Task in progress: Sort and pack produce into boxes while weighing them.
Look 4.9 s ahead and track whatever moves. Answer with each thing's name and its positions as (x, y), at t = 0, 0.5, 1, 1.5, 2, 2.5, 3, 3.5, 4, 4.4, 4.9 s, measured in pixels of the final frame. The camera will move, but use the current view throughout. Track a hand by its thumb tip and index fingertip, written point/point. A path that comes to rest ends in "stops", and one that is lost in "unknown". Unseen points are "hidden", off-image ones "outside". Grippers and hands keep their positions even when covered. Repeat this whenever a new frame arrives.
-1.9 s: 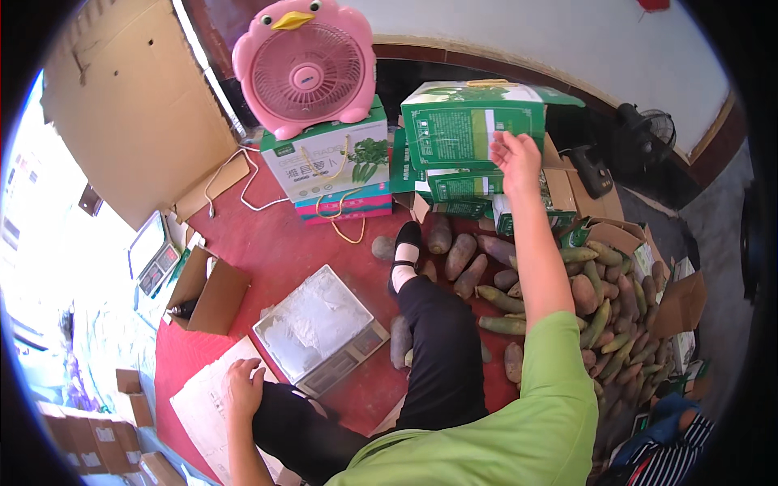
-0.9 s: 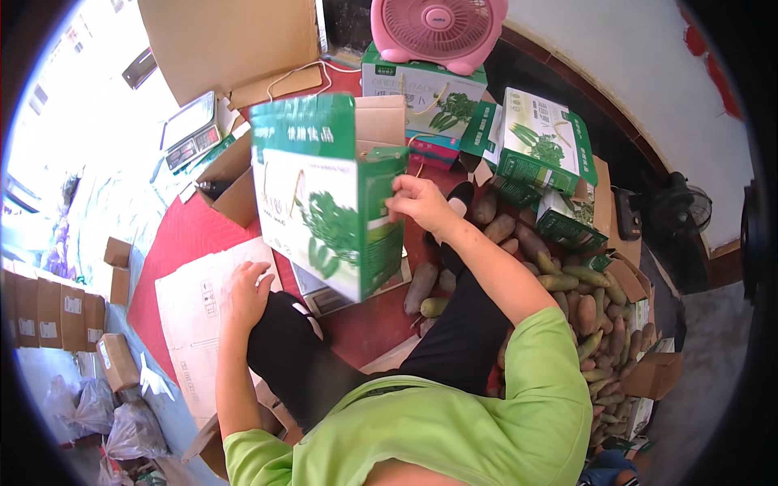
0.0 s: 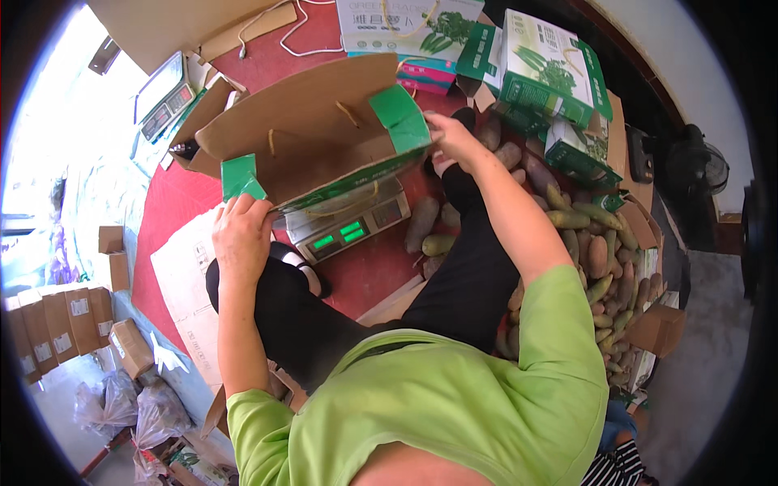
green and white gift box with rope handles: (319, 143) (316, 154) (325, 157) (318, 155) (312, 147) (311, 149) (306, 155) (315, 152) (321, 159) (316, 156) (320, 149)
thick green radish: hidden hidden hidden hidden hidden (513, 129) (318, 138) hidden hidden hidden hidden
tapered green radish with thin root: hidden hidden (488, 251) (488, 251) (488, 251) (488, 251) (489, 250) (489, 249) (490, 248) (483, 244) (470, 245)
left hand: (271, 216)/(267, 208) (263, 217)/(252, 200) (256, 214)/(246, 210) (252, 218)/(244, 215) (258, 219)/(250, 216) (265, 223)/(258, 223) (266, 230)/(259, 231) (258, 228)/(253, 225) (255, 223)/(246, 217) (250, 222)/(242, 216) (259, 220)/(251, 219)
right hand: (424, 135)/(415, 120) (432, 112)/(425, 101) (496, 200)/(496, 189) (428, 254)/(426, 242) (450, 238)/(452, 230) (518, 137)/(535, 108) (325, 161)/(315, 129) (377, 127)/(369, 107) (477, 242)/(481, 238) (477, 259)/(494, 246) (459, 264)/(474, 256)

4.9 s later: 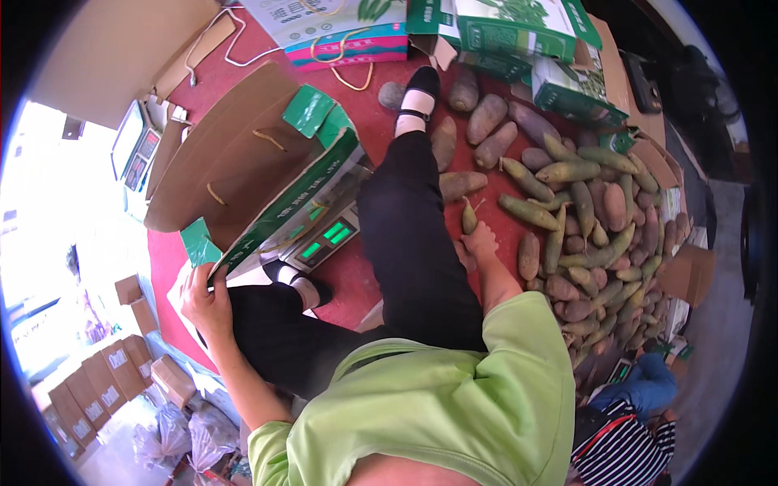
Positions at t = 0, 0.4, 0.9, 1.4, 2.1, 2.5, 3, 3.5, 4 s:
tapered green radish with thin root: (469, 217) (479, 209) (389, 66) hidden hidden hidden hidden hidden hidden
stubby brown radish: (529, 255) (529, 255) (529, 255) (529, 255) (529, 255) (529, 251) (499, 256) (495, 230) (385, 90)
left hand: (219, 267)/(211, 269) (222, 265)/(214, 267) (224, 266)/(216, 269) (223, 265)/(217, 264) (213, 264)/(203, 259) (209, 263)/(196, 259) (210, 264)/(201, 260) (221, 266)/(214, 265) (225, 264)/(218, 265)
right hand: (462, 240)/(478, 227) (472, 226)/(484, 210) (391, 97)/(397, 49) (373, 128)/(368, 102) (486, 286)/(492, 279) (518, 264)/(538, 256) (495, 263)/(521, 248) (488, 243)/(507, 224) (399, 124)/(407, 55)

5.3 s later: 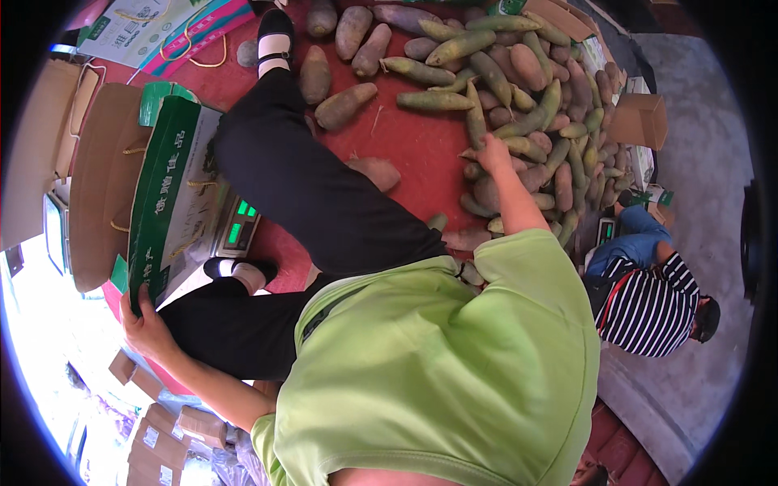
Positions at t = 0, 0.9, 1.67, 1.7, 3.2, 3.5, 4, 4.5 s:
dusky purple radish: (487, 194) (474, 188) (98, 128) (94, 143) hidden hidden hidden hidden
long green radish: (434, 101) (434, 101) (434, 101) (434, 101) (434, 101) (433, 104) (437, 124) (386, 55)
right hand: (473, 154)/(482, 139) (472, 200)/(483, 175) (140, 68)/outside (105, 99)/(109, 27) (449, 127)/(457, 105) (431, 114)/(426, 90) (421, 120)/(417, 113) (372, 65)/(379, 37)

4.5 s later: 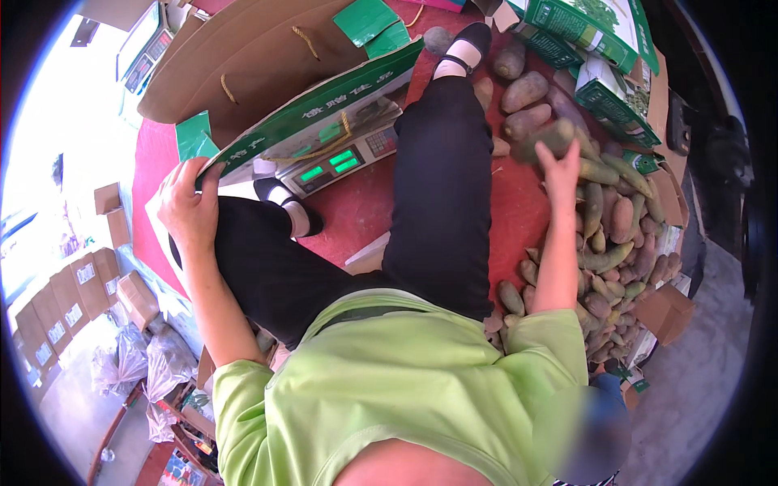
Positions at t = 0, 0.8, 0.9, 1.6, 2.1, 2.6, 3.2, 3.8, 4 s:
green and white gift box with rope handles: (282, 91) (271, 88) (283, 76) (293, 89) (296, 87) (290, 73) (273, 84) (298, 80) (301, 83)
dark green radish with pale tip: (547, 163) (547, 163) (547, 163) (546, 161) (541, 175) (554, 146) outside (308, 70) (308, 70)
left hand: (214, 165)/(206, 162) (214, 163)/(202, 160) (211, 163)/(200, 158) (196, 172)/(187, 167) (200, 177)/(195, 171) (212, 171)/(206, 165) (220, 176)/(212, 171) (213, 173)/(206, 169) (209, 171)/(200, 165)
right hand: (538, 144)/(557, 127) (318, 60)/(323, 36) (404, 45)/(410, 29) (541, 161)/(548, 153) (532, 156)/(532, 151) (551, 137)/(568, 129) unknown

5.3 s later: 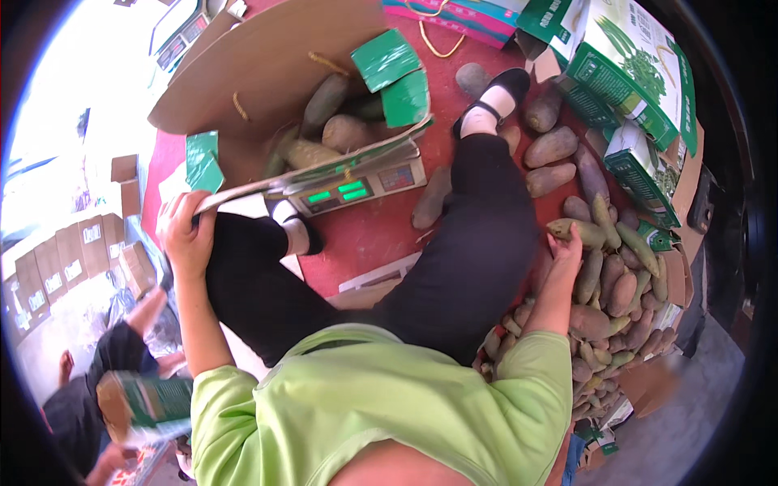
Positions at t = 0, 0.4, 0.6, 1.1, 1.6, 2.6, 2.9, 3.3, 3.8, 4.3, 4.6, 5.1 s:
green and white gift box with rope handles: (298, 115) (286, 133) (282, 139) (280, 149) (301, 145) (298, 140) (293, 146) (278, 162) (290, 139) (272, 127) (270, 119) (281, 116)
long yellowish-green radish: (577, 232) (576, 152) (537, 85) (305, 125) stops
large reddish-brown radish: hidden hidden hidden hidden (531, 268) hidden hidden hidden (536, 280) (583, 92) (273, 64) (344, 117)
left hand: (210, 203)/(206, 196) (217, 202)/(210, 196) (220, 200)/(210, 196) (224, 202)/(214, 196) (218, 197)/(210, 189) (216, 197)/(208, 192) (221, 200)/(202, 184) (200, 211)/(180, 194) (208, 199)/(198, 192) (215, 224)/(202, 224) stops
right hand: (573, 222)/(568, 224) (571, 203)/(585, 179) (550, 150)/(566, 85) (346, 101)/(335, 44) (544, 219)/(551, 207) (516, 272)/(532, 260) (503, 272)/(518, 266) (500, 279)/(508, 277) (523, 273)/(539, 264) (551, 135)/(622, 59) (313, 111)/(307, 26) (371, 110)/(347, 77)

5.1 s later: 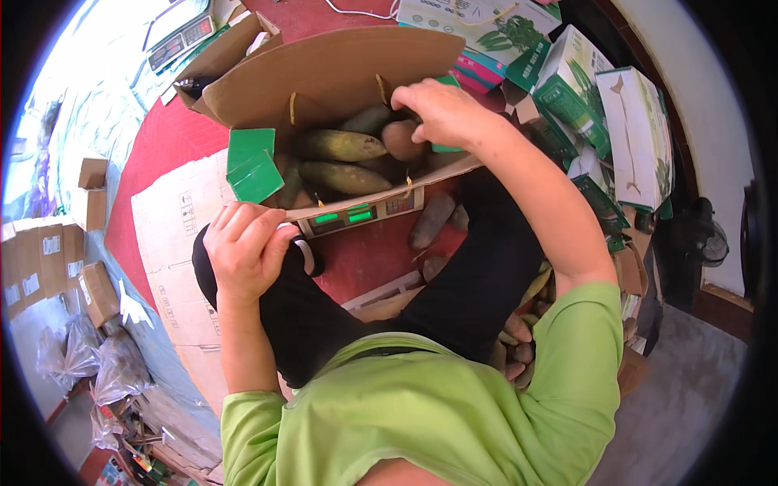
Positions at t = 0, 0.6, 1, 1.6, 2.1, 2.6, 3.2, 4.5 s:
large reddish-brown radish: (404, 139) (416, 123) stops
left hand: (299, 223)/(279, 217) (238, 190)/(243, 182) (240, 168)/(245, 160) (241, 181)/(244, 176) (258, 184)/(255, 184) (256, 181)/(253, 180) (219, 186)/(226, 182) (227, 149)/(244, 149)
right hand: (425, 136)/(407, 105) (523, 219)/(527, 210) (453, 313)/(454, 308) (488, 330)/(494, 317) (496, 329)/(502, 316) (512, 271)/(515, 265) (465, 102)/(466, 88) (455, 91)/(448, 92)

